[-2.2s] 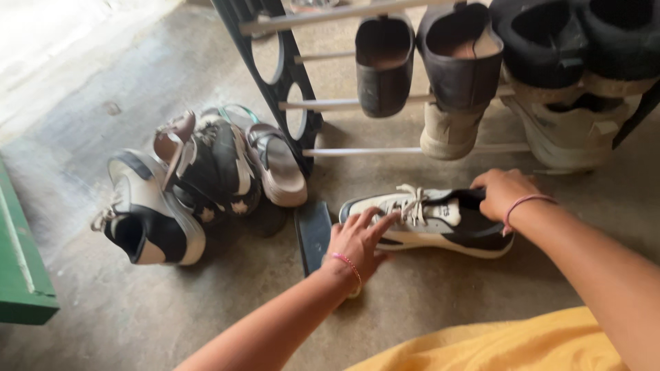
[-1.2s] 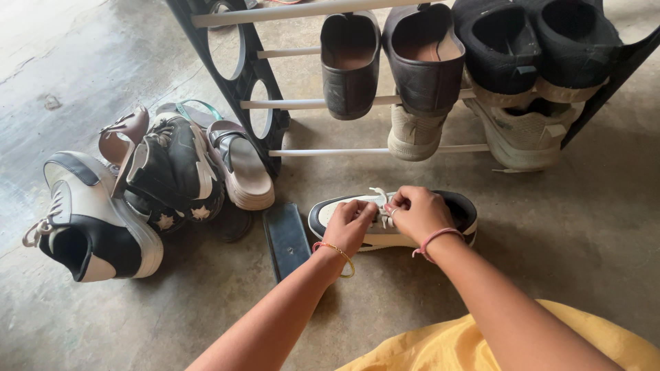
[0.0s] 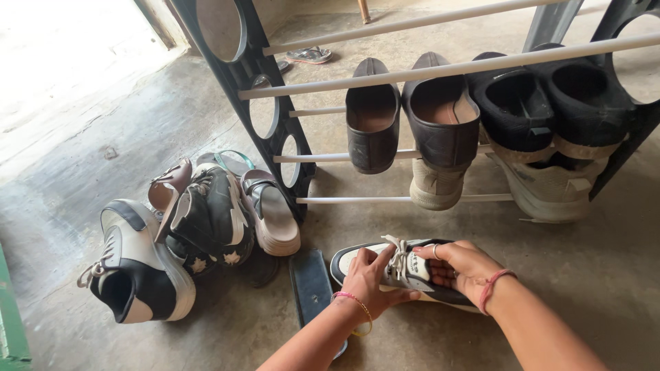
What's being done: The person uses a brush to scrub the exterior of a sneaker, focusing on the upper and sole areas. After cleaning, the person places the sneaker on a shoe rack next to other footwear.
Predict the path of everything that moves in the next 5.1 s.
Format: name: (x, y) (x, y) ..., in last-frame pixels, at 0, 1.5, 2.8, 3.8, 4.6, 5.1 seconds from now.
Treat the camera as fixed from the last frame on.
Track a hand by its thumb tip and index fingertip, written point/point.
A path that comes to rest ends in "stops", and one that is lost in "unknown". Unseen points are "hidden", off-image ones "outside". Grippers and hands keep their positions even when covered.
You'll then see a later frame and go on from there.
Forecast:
white and black sneaker: (412, 273) (402, 275) (397, 278) (379, 232) (385, 212) (378, 200)
left hand: (417, 300)/(391, 243) (377, 276)/(345, 239) (374, 255)/(367, 264) (362, 210)/(356, 203) (410, 243)/(351, 202) (382, 224)/(346, 192)
right hand: (420, 252)/(419, 255) (410, 264)/(423, 278) (422, 251)/(435, 265) (402, 219)/(414, 239) (420, 244)/(418, 219) (400, 234)/(407, 202)

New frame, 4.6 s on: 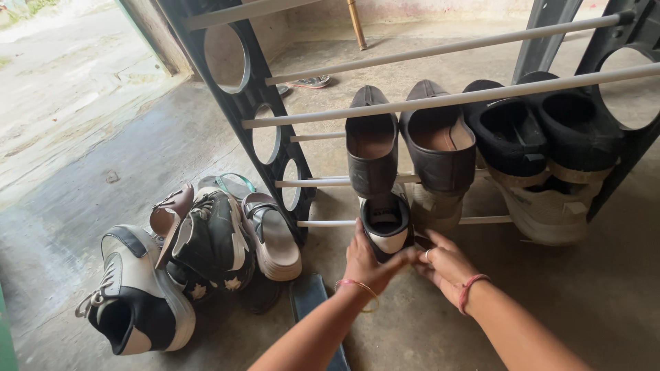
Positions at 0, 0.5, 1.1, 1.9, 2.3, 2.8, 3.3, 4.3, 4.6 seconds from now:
white and black sneaker: (387, 225) (379, 213) (380, 214) (389, 215) stops
white and black sneaker: (137, 294) (137, 294) (137, 294) (137, 294) (137, 294) (107, 295) (120, 300) (313, 297) (311, 300)
left hand: (412, 255)/(353, 216) (383, 237)/(348, 207) (392, 258)/(358, 214) (278, 300)/(243, 263) (230, 260)/(178, 223) (185, 298)/(136, 269) (148, 289)/(97, 254) (359, 280)/(344, 244) (337, 284)/(331, 252)
right hand: (423, 256)/(419, 231) (403, 247)/(407, 215) (387, 244)/(394, 214) (351, 292)/(352, 260) (345, 297)/(348, 264) (329, 297)/(330, 264) (338, 300)/(337, 268) (370, 265)/(377, 271) (362, 281)/(378, 263)

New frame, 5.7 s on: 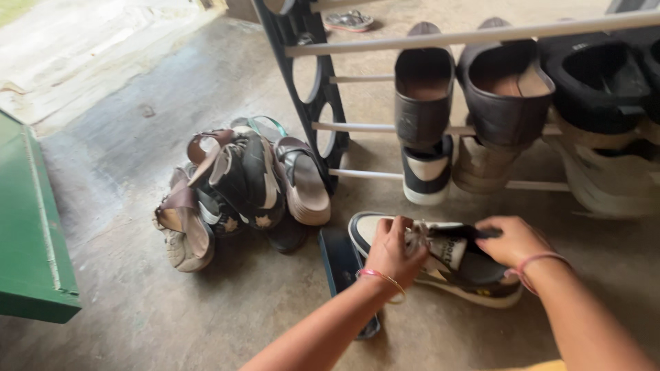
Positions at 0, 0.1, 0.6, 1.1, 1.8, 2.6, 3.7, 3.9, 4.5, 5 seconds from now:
white and black sneaker: (435, 258) (437, 256) (438, 263) (433, 263) (431, 255) (431, 252) (423, 266) (422, 271) (426, 269) (428, 271)
left hand: (425, 243)/(409, 224) (425, 244)/(409, 227) (419, 282)/(409, 239) (364, 289)/(379, 229) (422, 246)/(416, 234) (432, 248)/(398, 224) (404, 248)/(395, 239) (411, 252)/(397, 243) (420, 265)/(397, 248) (422, 248)/(404, 238)
right hand: (474, 241)/(474, 226) (478, 230)/(483, 217) (440, 257)/(466, 275) (451, 233)/(449, 243) (441, 239)/(440, 238) (452, 195)/(436, 233) (428, 283)/(424, 273) (423, 277)/(424, 279) (418, 249)/(404, 247) (436, 249)/(426, 246)

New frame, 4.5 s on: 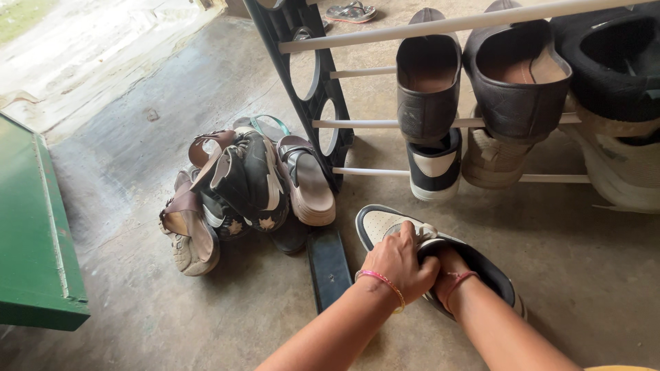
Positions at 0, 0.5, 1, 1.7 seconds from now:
white and black sneaker: (438, 263) (440, 265) (443, 232) (436, 240)
left hand: (430, 260)/(405, 242) (432, 242)/(413, 232) (435, 206)/(413, 206) (426, 240)/(414, 208)
right hand: (430, 241)/(415, 239) (448, 241)/(438, 238) (450, 184)/(431, 196) (429, 206)/(423, 206)

